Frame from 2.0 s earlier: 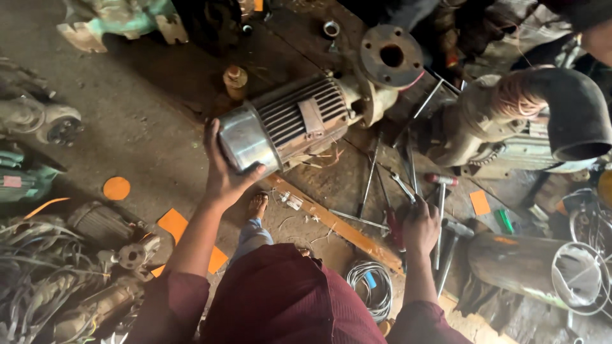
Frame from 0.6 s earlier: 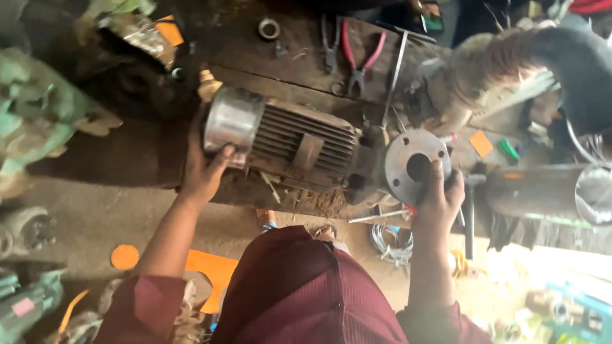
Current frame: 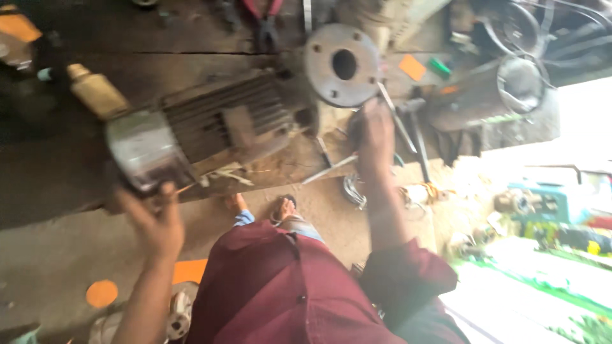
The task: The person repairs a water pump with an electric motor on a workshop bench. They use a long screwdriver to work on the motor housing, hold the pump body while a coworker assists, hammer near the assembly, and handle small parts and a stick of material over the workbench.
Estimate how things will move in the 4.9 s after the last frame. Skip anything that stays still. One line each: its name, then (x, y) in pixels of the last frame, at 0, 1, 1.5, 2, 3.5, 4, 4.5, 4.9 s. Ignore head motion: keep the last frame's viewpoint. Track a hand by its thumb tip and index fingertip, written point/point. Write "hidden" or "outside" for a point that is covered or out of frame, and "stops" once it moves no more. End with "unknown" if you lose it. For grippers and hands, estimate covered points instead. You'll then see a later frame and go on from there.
dark flat scraping knife: hidden hidden hidden hidden (325, 192) (228, 199) (236, 186) (231, 174)
white-sleeved motor lead wires: (222, 176) (222, 176) (222, 176) (222, 176) (216, 167) (209, 172) (213, 170) (208, 167)
left hand: (170, 190)/(118, 178) (267, 194)/(257, 180) unknown
right hand: (367, 107)/(356, 111) (368, 129)/(370, 111) (353, 105)/(351, 94) (349, 91)/(350, 87) (336, 209)/(328, 192) (229, 209)/(221, 202) (235, 206)/(233, 202) (246, 199)/(240, 190)

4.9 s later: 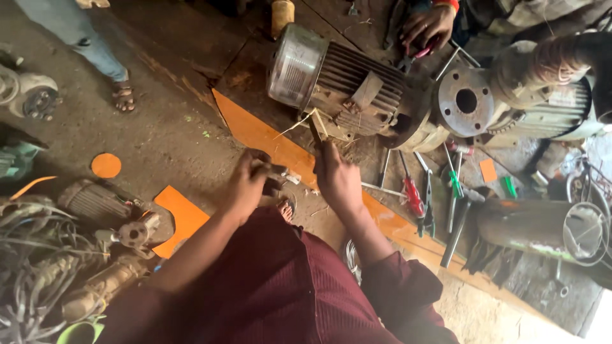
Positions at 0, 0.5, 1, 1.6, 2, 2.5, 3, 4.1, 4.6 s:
dark flat scraping knife: (318, 137) (307, 151) (287, 174) (310, 146) (287, 173) (299, 162) (304, 159) (302, 149) (304, 148)
left hand: (268, 169)/(269, 163) (260, 177)/(268, 165) (276, 177)/(275, 162) (265, 170)/(268, 164) (272, 172)/(274, 164) (261, 170)/(269, 155) (266, 169)/(268, 167) (267, 162)/(268, 161) (256, 164)/(264, 154)
right hand: (312, 162)/(313, 153) (296, 161)/(298, 157) (295, 172)/(296, 166) (299, 158)/(301, 156) (296, 171)/(300, 169) (297, 162)/(300, 158) (301, 166)/(304, 165) (297, 162)/(297, 158) (297, 155)/(300, 150)

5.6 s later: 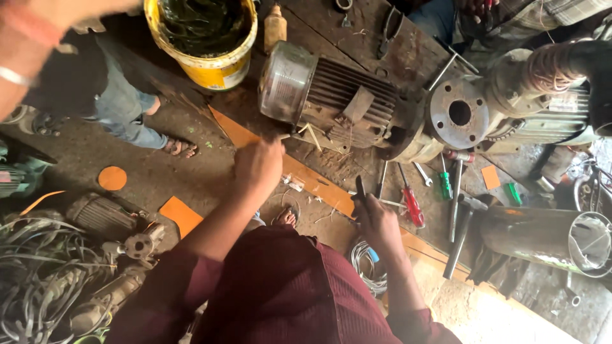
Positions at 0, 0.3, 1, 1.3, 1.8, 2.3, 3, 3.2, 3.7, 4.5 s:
dark flat scraping knife: (361, 190) (343, 196) (335, 183) (312, 192) (334, 192) (329, 169) (283, 173) (302, 168) (309, 159) (312, 157)
left hand: (287, 147)/(280, 149) (320, 140)/(315, 143) (302, 152)/(295, 156) (308, 148)/(303, 154) (294, 145)/(292, 148) (284, 178)/(290, 185) (280, 181)/(274, 178) (269, 186)/(266, 178) (265, 185)/(266, 184) (264, 188)/(269, 180)
right hand: (360, 205)/(357, 202) (345, 210)/(346, 207) (337, 189)/(334, 171) (319, 194)/(319, 184) (333, 200)/(339, 187) (345, 184)/(347, 176) (302, 179)/(303, 171) (298, 173)/(301, 167) (301, 174)/(302, 170) (303, 175)/(299, 164)

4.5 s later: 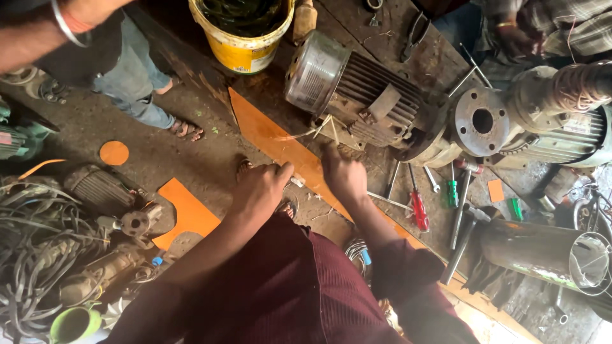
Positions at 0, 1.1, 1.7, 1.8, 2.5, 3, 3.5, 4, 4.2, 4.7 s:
dark flat scraping knife: (328, 151) (313, 163) (319, 156) (316, 158) (340, 169) (341, 166) (316, 163) (306, 171) (322, 158) (328, 155)
left hand: (278, 176)/(284, 169) (279, 174)/(284, 163) (276, 174)/(288, 159) (275, 172)/(282, 162) (330, 172)/(316, 175) (310, 161)/(312, 160) (280, 182)/(285, 176) (288, 179)/(291, 169) (283, 177)/(288, 169) (294, 178)/(295, 172)
right hand: (316, 168)/(314, 157) (312, 170)/(313, 162) (310, 165)/(314, 163) (310, 164)/(314, 162) (344, 178)/(348, 173) (336, 183)/(338, 182) (312, 173)/(317, 170) (319, 167)/(319, 161) (315, 165)/(319, 161) (320, 172)/(320, 165)

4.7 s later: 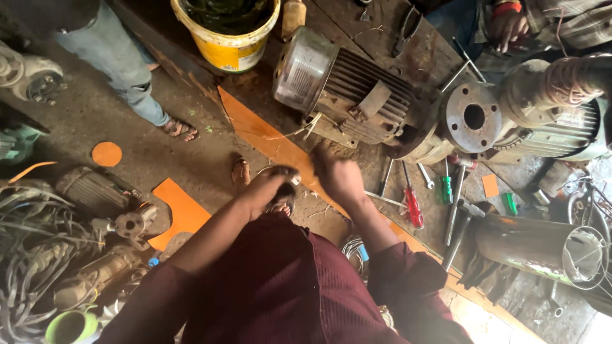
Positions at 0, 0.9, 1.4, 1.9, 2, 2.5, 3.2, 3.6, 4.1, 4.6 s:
dark flat scraping knife: (319, 153) (346, 156) (337, 174) (316, 168) (294, 175) (293, 168) (308, 160) (309, 162) (321, 151) (310, 158)
left hand: (285, 177)/(287, 171) (285, 183)/(290, 165) (281, 156)/(271, 147) (284, 167)/(278, 166) (287, 170)/(282, 167) (272, 181)/(278, 174) (267, 178)/(279, 165) (273, 181)/(277, 175) (265, 178)/(276, 162) (288, 177)/(291, 169)
right hand: (312, 170)/(312, 164) (335, 167)/(337, 159) (333, 183)/(335, 175) (310, 186)/(314, 166) (302, 186)/(297, 162) (303, 172)/(298, 163) (309, 168)/(307, 158) (310, 168)/(306, 159) (313, 161)/(315, 154) (302, 166)/(302, 161)

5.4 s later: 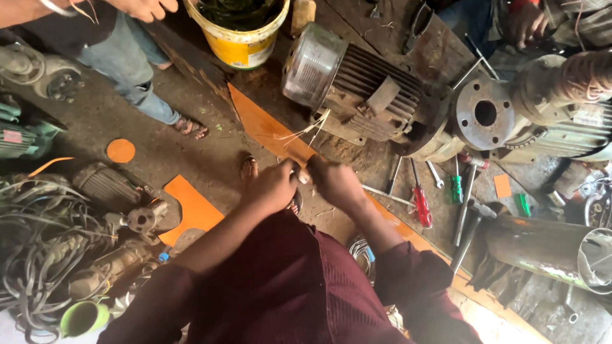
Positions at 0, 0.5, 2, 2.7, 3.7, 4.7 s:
dark flat scraping knife: (311, 164) (298, 168) (316, 155) (329, 158) (312, 157) (347, 141)
left hand: (296, 174)/(299, 170) (276, 167)/(286, 151) (282, 172)/(285, 167) (292, 175)/(290, 166) (275, 167)/(281, 158) (314, 138)/(309, 117)
right hand: (311, 169)/(312, 163) (306, 168)/(307, 161) (314, 167)/(313, 153) (324, 162)/(325, 156) (313, 158)/(314, 152) (345, 156)/(344, 157)

